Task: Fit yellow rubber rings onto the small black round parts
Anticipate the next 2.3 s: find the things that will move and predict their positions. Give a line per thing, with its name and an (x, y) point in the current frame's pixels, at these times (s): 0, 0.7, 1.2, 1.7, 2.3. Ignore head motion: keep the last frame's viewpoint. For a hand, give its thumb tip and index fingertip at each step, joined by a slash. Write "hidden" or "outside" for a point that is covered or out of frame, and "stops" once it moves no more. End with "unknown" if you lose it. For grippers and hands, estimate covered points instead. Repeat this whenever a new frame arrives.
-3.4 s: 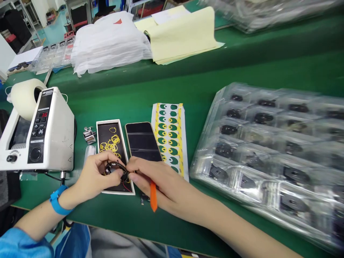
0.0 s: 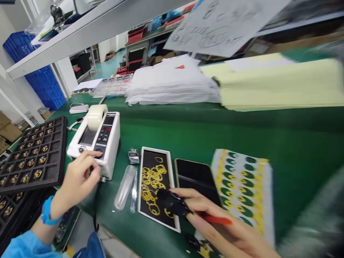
orange plastic pry stick: (215, 220) (209, 191) (209, 193) (212, 193) (207, 197)
small black round part: (173, 203) (180, 192) (180, 193) (179, 188) (173, 199)
left hand: (96, 169)/(95, 180) (175, 191)/(163, 200) (175, 191)/(164, 200) (164, 179)/(154, 183) (191, 212)/(195, 203)
right hand: (186, 212)/(178, 215) (195, 190)/(187, 200) (194, 191)/(184, 201) (194, 189)/(184, 199) (191, 195)/(184, 209)

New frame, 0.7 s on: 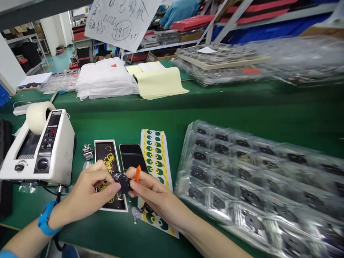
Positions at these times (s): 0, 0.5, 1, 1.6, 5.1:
small black round part: (121, 183) (120, 182) (119, 178) (116, 190) hidden
left hand: (118, 183)/(111, 195) (118, 182)/(112, 195) (110, 173)/(103, 180) (131, 196)/(132, 187) unknown
right hand: (129, 179)/(127, 187) (129, 179)/(126, 187) (129, 176)/(126, 185) (127, 185)/(126, 195) unknown

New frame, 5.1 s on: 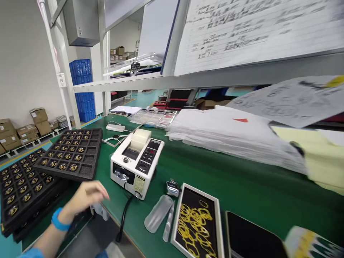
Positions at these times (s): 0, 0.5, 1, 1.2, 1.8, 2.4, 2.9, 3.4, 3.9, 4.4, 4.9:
small black round part: hidden (80, 148) (141, 183) (213, 221) (219, 215) (213, 214) (220, 224) (209, 228) (208, 229) (214, 233) (221, 241)
yellow ring: hidden hidden hidden (213, 221) (218, 214) (213, 214) (218, 223) (210, 227) (209, 227) (211, 232) (220, 240)

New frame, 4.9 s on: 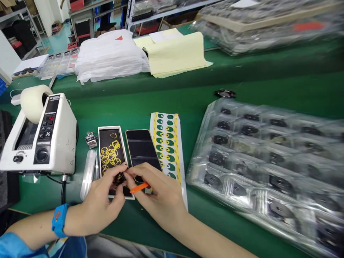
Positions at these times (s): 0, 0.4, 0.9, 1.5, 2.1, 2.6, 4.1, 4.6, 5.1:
orange plastic pry stick: (140, 188) (144, 194) (145, 196) (148, 201) (144, 197) (143, 195) (267, 202) (243, 193) (202, 179)
small black round part: (120, 178) (122, 176) (120, 177) (112, 165) (107, 163) (107, 165) stops
left hand: (121, 186)/(128, 166) (121, 185)/(128, 165) (118, 182)/(127, 165) (110, 172)/(116, 157) (112, 164)/(108, 158) (110, 168)/(107, 160) (107, 171)/(111, 156) (106, 174)/(111, 157) (109, 175)/(112, 157)
right hand: (129, 173)/(126, 177) (131, 175)/(130, 184) (129, 177)/(128, 178) (127, 183)/(124, 186) (127, 182)/(123, 186) (129, 183)/(122, 182) (245, 212)/(270, 209) unknown

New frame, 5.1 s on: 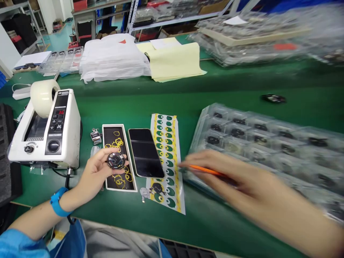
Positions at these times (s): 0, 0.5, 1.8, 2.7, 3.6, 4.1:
orange plastic pry stick: (207, 171) (154, 162) (138, 168) (136, 163) (140, 167) (143, 164)
small black round part: (116, 161) (124, 165) (122, 167) (121, 166) (121, 165) (123, 164)
left hand: (117, 168)/(120, 152) (123, 175)/(130, 154) (128, 168)/(127, 162) (129, 164)/(125, 161) (123, 165)/(121, 171) (129, 166)/(121, 169)
right hand: (178, 168)/(167, 171) (132, 165)/(134, 173) (130, 165)/(128, 173) (125, 163)/(124, 164) (127, 165)/(130, 170) (128, 162)/(127, 164)

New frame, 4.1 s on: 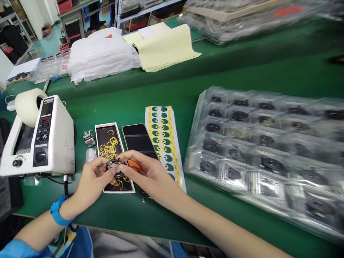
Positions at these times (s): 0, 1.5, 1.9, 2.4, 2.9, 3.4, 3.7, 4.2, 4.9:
orange plastic pry stick: (134, 165) (128, 165) (141, 183) (140, 185) (141, 187) (141, 188) (140, 186) (150, 192) (143, 197)
small black round part: (115, 167) (111, 167) (116, 170) (115, 173) (115, 175) (115, 175) (115, 174) (110, 177) (110, 178)
left hand: (120, 168)/(113, 172) (120, 168)/(110, 166) (124, 170)/(118, 169) (116, 175)/(120, 164) (116, 176)/(121, 167) (116, 177)/(122, 168) (118, 176)/(121, 167) (116, 176)/(112, 173) (116, 178)/(114, 174)
right hand: (119, 164)/(119, 167) (120, 168)/(121, 173) (124, 167)/(120, 167) (123, 173)/(117, 171) (124, 175)/(117, 174) (123, 175)/(118, 174) (121, 172)/(119, 173) (129, 171)/(124, 174) (122, 177)/(122, 187)

